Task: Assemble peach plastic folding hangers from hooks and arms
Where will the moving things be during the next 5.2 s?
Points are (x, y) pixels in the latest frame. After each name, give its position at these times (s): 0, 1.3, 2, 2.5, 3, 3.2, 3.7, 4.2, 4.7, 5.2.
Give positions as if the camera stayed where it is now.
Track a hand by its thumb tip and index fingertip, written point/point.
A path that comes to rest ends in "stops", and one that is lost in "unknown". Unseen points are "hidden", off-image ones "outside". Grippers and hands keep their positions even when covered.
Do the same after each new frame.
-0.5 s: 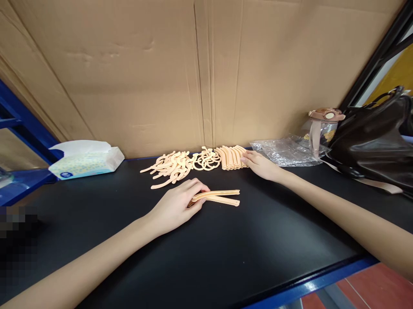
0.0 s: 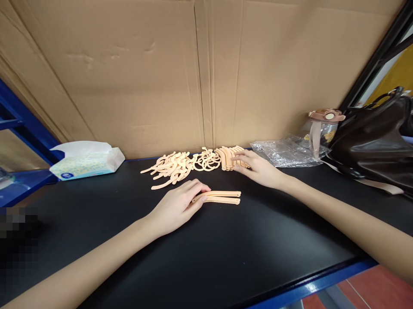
peach curved hanger arm: (217, 200) (214, 220) (214, 226) stops
peach curved hanger arm: (217, 193) (214, 214) (211, 219) stops
peach notched hanger extension: (165, 183) (165, 183) (165, 183) hidden hidden hidden (166, 184) (175, 181) (193, 194) (195, 194)
left hand: (206, 197)/(210, 195) (208, 230)/(204, 217) (202, 194)/(198, 199) (173, 173)/(169, 175) (179, 178)/(167, 169) (176, 181)/(164, 177) (173, 180)/(167, 182) (181, 179)/(176, 183) (189, 194)/(185, 202) (193, 195)/(191, 200)
right hand: (235, 168)/(230, 163) (229, 232)/(213, 209) (223, 189)/(215, 188) (223, 201)/(219, 197) (225, 201)/(219, 196) (224, 201)/(219, 197) (224, 200)/(219, 197) (224, 201)/(216, 190) (222, 203)/(211, 187) (222, 202)/(210, 187)

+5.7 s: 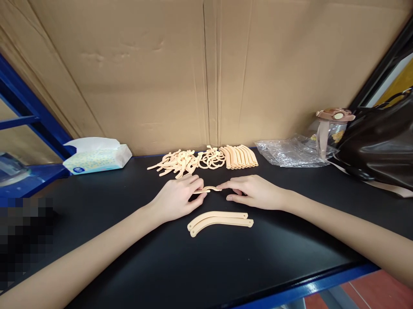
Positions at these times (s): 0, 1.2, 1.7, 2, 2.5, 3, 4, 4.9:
peach notched hanger extension: (187, 175) (188, 174) (188, 174) (189, 173) (201, 175) (202, 188) (204, 194) (204, 195)
left hand: (204, 192)/(197, 195) (189, 176)/(181, 180) (187, 176)/(182, 180) (188, 175)/(183, 179) (196, 178)/(189, 190) (192, 191)/(184, 206) (200, 198)/(201, 199) (202, 202)/(207, 201)
right hand: (228, 198)/(216, 189) (230, 198)/(217, 189) (230, 198)/(217, 189) (229, 197)/(217, 189) (229, 198)/(217, 189) (228, 195)/(220, 175) (226, 191)/(220, 191) (226, 193)/(222, 194)

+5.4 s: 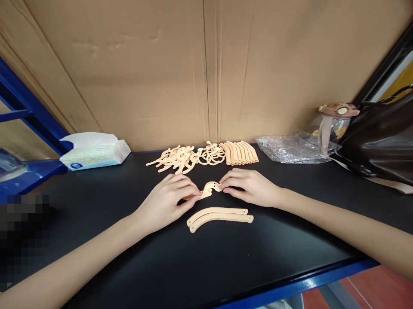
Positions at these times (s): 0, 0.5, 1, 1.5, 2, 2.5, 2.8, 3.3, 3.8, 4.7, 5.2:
peach hanger hook: hidden hidden hidden hidden hidden (212, 146) (223, 150) (236, 177) (237, 166) (241, 162) (243, 159)
left hand: (199, 196)/(202, 199) (199, 195)/(201, 198) (195, 191)/(200, 178) (197, 193)/(201, 188) (195, 195)/(200, 189) (196, 195)/(200, 188) (196, 195)/(200, 188) (198, 195)/(202, 188) (199, 195)/(202, 187) (208, 233)/(192, 225) (208, 225)/(197, 226)
right hand: (226, 191)/(220, 192) (226, 190)/(220, 191) (230, 179)/(224, 181) (229, 159)/(229, 160) (214, 150)/(215, 152) (216, 143)/(213, 148) (221, 144)/(223, 148) (240, 171)/(240, 175) (237, 167)/(243, 179) (242, 157)/(242, 175) (245, 156)/(240, 166)

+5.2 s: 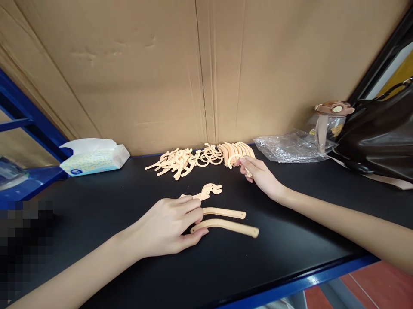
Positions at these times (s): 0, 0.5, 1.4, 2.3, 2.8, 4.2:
peach curved hanger arm: (223, 224) (211, 201) (177, 207) (189, 194) (194, 193) (197, 197)
peach hanger hook: (239, 160) (237, 161) (235, 163) (236, 168) (233, 172) (231, 178)
left hand: (205, 227)/(194, 228) (189, 182)/(188, 185) (195, 188)/(195, 202) (212, 194)/(219, 188) (215, 198)/(220, 192) (218, 207)/(233, 201)
right hand: (240, 157)/(237, 167) (237, 161)/(234, 170) (236, 162)/(232, 171) (234, 175)/(228, 176) (231, 177)/(224, 170) (230, 187)/(224, 180)

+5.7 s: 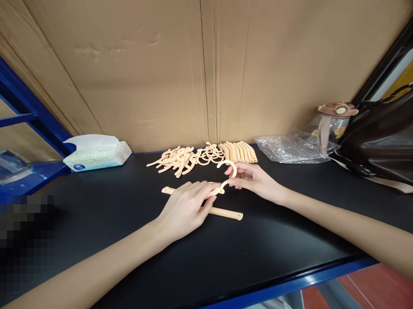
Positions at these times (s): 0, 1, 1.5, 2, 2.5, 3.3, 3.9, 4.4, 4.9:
peach curved hanger arm: (190, 197) (184, 221) (187, 220) (188, 222) (189, 221) (187, 222) (187, 222) (190, 223) (192, 223)
peach curved hanger arm: (214, 210) (224, 205) (233, 196) (237, 199) (236, 195) (238, 196) (239, 202) stops
peach hanger hook: (234, 172) (213, 176) (212, 175) (217, 176) (216, 177) (216, 179) (217, 181) (221, 183) (225, 185)
left hand: (213, 195)/(220, 188) (215, 192)/(212, 205) (216, 192)/(218, 196) (218, 195)/(219, 198) (218, 195)/(218, 199) (219, 201)/(217, 204) (219, 202)/(217, 206) (221, 203)/(221, 206) (221, 205)/(221, 212)
right hand: (228, 183)/(227, 177) (229, 197)/(219, 200) (232, 202)/(230, 202) (227, 205)/(230, 205) (225, 203)/(226, 199) (223, 206)/(230, 200) (224, 211)/(231, 207) (224, 212)/(240, 210) (225, 208)/(241, 210)

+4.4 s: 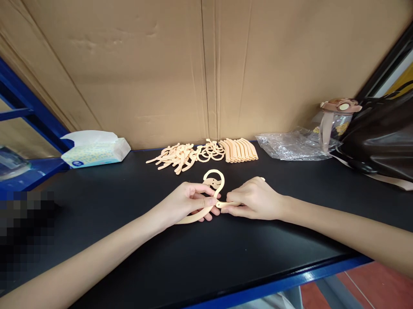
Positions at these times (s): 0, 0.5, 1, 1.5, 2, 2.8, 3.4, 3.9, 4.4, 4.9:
peach curved hanger arm: (190, 220) (192, 219) (182, 212) (182, 209) (214, 210) (231, 198) (231, 199) (231, 198) (230, 198) (233, 193)
peach curved hanger arm: (241, 201) (240, 202) (235, 189) (222, 184) (232, 173) (238, 171) (238, 174) (236, 175) (234, 177) (230, 169)
peach notched hanger extension: hidden hidden (200, 191) (200, 191) (200, 191) (203, 191) (202, 190) (192, 191) (192, 193) hidden
peach hanger hook: (221, 179) (225, 181) (222, 178) (217, 178) (227, 173) (232, 174) (232, 176) (231, 177) (228, 174) (225, 170)
left hand: (221, 200)/(221, 203) (221, 202)/(221, 208) (216, 202)/(205, 210) (216, 206)/(205, 210) (218, 214)/(212, 212) (213, 197)/(213, 200) (202, 191)/(215, 184) (193, 191)/(201, 190) stops
right hand: (224, 209)/(240, 207) (225, 205)/(241, 206) (221, 203)/(230, 194) (222, 201)/(217, 185) (233, 179)/(232, 183) (243, 173)/(236, 177) (239, 173)/(237, 177) (238, 172)/(232, 172) (222, 201)/(222, 194) (228, 194)/(228, 198)

